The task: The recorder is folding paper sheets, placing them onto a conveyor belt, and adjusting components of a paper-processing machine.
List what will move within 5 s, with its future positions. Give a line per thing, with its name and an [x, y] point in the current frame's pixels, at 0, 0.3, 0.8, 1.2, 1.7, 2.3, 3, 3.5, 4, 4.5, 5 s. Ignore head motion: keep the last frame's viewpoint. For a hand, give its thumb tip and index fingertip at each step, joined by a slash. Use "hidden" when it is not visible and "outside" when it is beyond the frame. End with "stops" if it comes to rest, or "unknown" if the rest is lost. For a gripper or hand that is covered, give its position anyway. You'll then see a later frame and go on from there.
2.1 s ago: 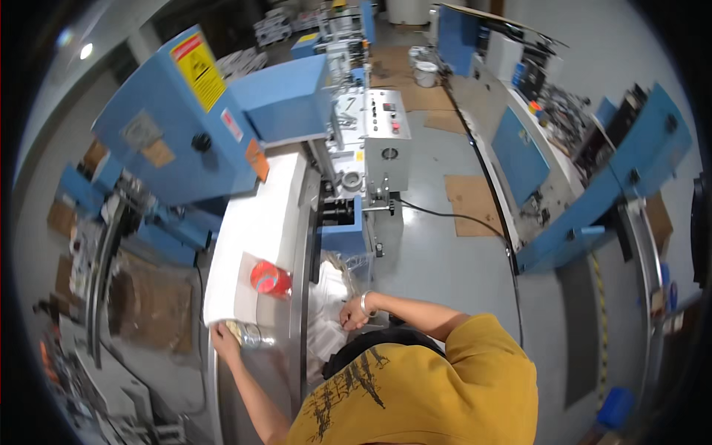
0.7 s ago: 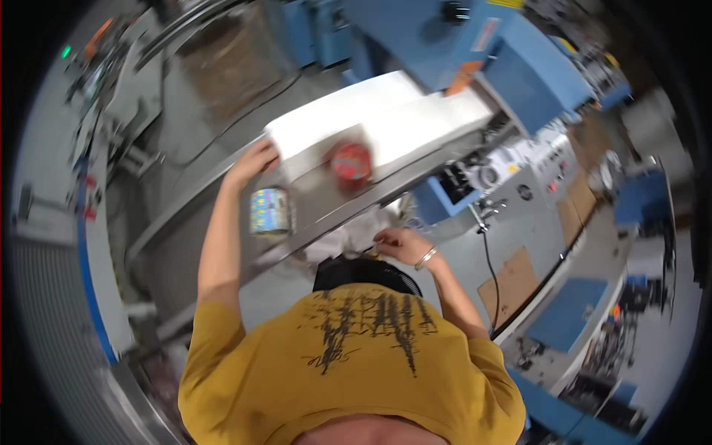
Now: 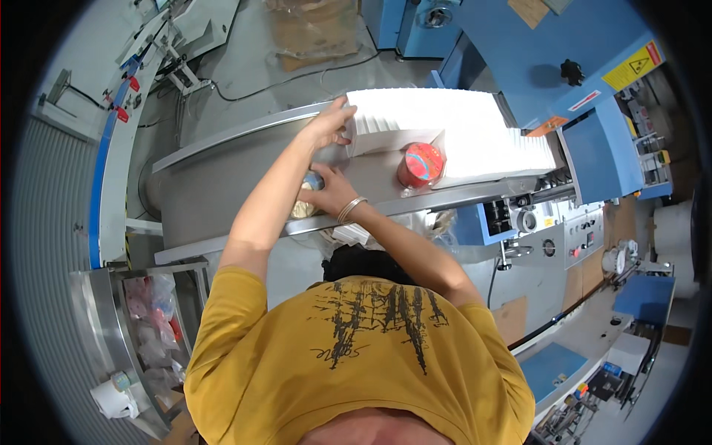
red round can: [421, 165] [421, 165] [421, 165] [421, 165] [421, 165] [413, 161] [402, 163] [420, 161] [432, 184] [432, 184] hidden
metal tin with pale yellow filling: [307, 192] [310, 186] [309, 168] [311, 149] [316, 142] [320, 134] [320, 134] [320, 134] [320, 134] hidden hidden
left hand: [359, 110]/[347, 99] [358, 102]/[348, 102] [348, 115]/[351, 112] [354, 106]/[342, 109] [346, 103]/[337, 111] [405, 171]/[404, 147] [409, 179]/[391, 143] [429, 179]/[407, 141] [480, 274]/[485, 260] [472, 314]/[467, 296] [489, 309]/[486, 287]
right hand: [302, 201]/[311, 169] [299, 201]/[320, 161] [293, 181]/[304, 163] [302, 156]/[315, 138] [311, 152]/[308, 140] [415, 174]/[416, 166] [448, 187]/[443, 171] [448, 276]/[451, 261] [463, 366]/[468, 363] [470, 345]/[471, 342] [491, 325]/[500, 325]

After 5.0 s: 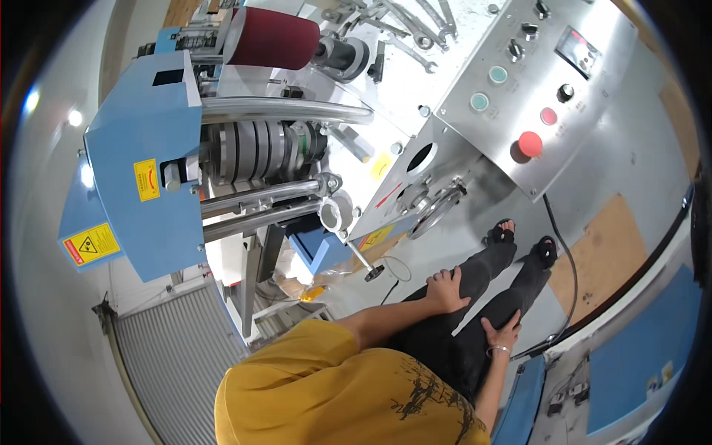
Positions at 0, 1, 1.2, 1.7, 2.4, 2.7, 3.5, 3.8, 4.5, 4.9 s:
left hand: [466, 301]/[455, 268] [494, 301]/[474, 277] [504, 286]/[492, 273] [493, 81]/[500, 82] outside outside outside outside [556, 285]/[528, 279] [565, 279]/[536, 281]
right hand: [483, 320]/[522, 307] [522, 315]/[542, 310] [557, 308]/[565, 307] [614, 46]/[611, 41] outside outside outside outside unknown

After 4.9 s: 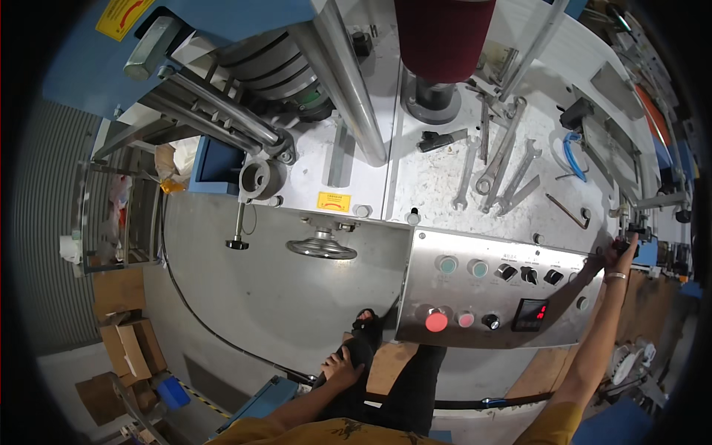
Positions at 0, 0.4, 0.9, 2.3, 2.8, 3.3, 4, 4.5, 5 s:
black adjustment knob: [623, 245] [627, 245] [623, 246] [623, 243] [626, 247] [618, 242] [600, 248] [597, 250] [590, 256]
left hand: [363, 367]/[342, 348] [365, 367]/[343, 347] [366, 368]/[344, 348] [363, 368]/[342, 348] [367, 368]/[345, 348] [372, 359]/[356, 343] unknown
right hand: [634, 232]/[619, 239] [622, 231]/[627, 236] [633, 231]/[618, 236] [616, 230]/[624, 235] [627, 233]/[615, 235] [626, 250]/[609, 250] [594, 239]/[606, 241] [594, 243]/[594, 247] [584, 243]/[590, 245]

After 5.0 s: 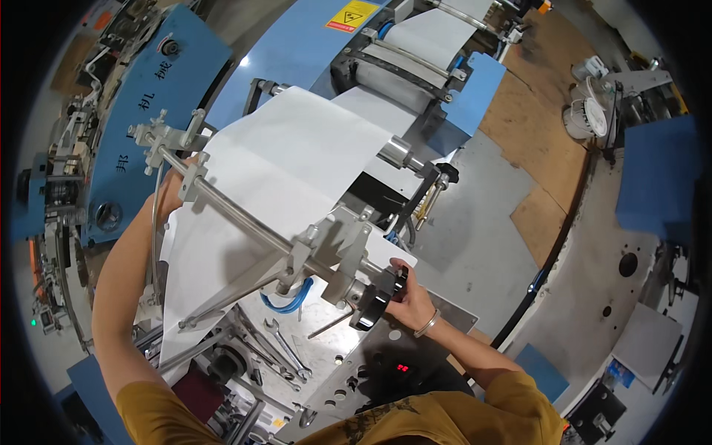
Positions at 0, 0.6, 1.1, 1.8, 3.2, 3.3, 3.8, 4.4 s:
black adjustment knob: [398, 284] [399, 283] [399, 282] [391, 268] hidden hidden hidden hidden
left hand: [206, 182]/[203, 172] [205, 170]/[207, 161] [184, 164]/[189, 166] [148, 217]/[145, 206] [384, 431]/[383, 428] [385, 427]/[384, 424] outside/[367, 444] outside
right hand: [374, 304]/[393, 264] [388, 301]/[396, 266] [381, 306]/[398, 260] [382, 298]/[404, 250] [413, 366]/[419, 366] [407, 369]/[413, 370] [313, 412]/[320, 409] [295, 427]/[301, 424]

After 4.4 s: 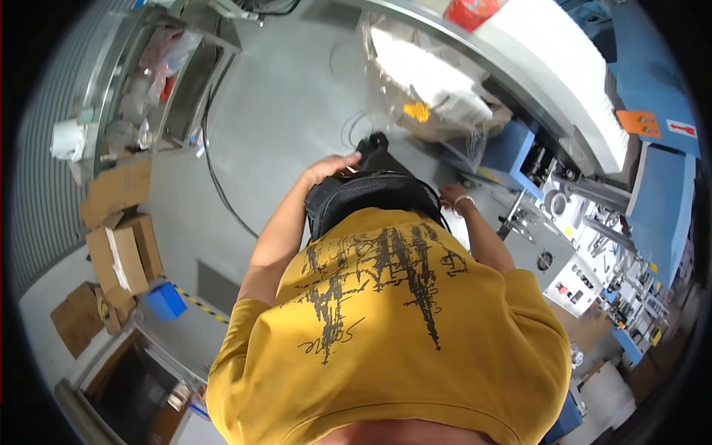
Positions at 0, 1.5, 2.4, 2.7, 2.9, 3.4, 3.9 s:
left hand: [353, 159]/[356, 168] [340, 35]/[348, 50] [362, 33]/[366, 48] [386, 37]/[386, 60] [397, 62]/[391, 85] [396, 69]/[386, 89] outside
right hand: [438, 188]/[438, 193] [384, 77]/[383, 91] [413, 30]/[419, 31] [422, 82]/[433, 85] [401, 140]/[411, 148] [391, 142]/[402, 152] outside

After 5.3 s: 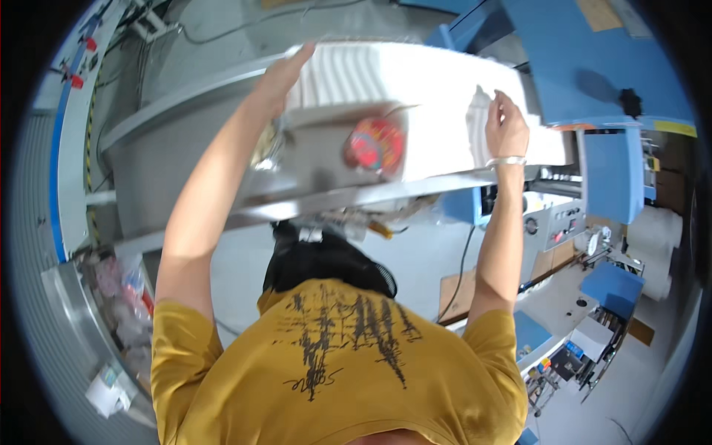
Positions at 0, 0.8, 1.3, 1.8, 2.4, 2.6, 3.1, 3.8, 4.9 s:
metal tin with pale yellow filling: [266, 146] [266, 146] [266, 146] [266, 146] [266, 146] [266, 146] [266, 146] [266, 146] [452, 82]
long stack of folded white paper: [389, 78] [416, 81] [417, 78] [391, 78] [233, 103] [150, 142] [143, 153] [198, 145] [236, 132]
left hand: [308, 48]/[301, 62] [302, 73]/[300, 78] [301, 70]/[308, 79] [320, 66]/[320, 70] [189, 97]/[207, 93] [132, 135]/[151, 130] [135, 140]/[145, 131] [174, 119]/[184, 107] [166, 126]/[172, 116]
right hand: [495, 103]/[496, 93] [502, 78]/[502, 78] [493, 82]/[493, 81] [469, 76]/[483, 88] [340, 61]/[371, 70] [244, 83]/[290, 75] [232, 106]/[273, 83] [319, 133]/[366, 124] [441, 80]/[475, 69]

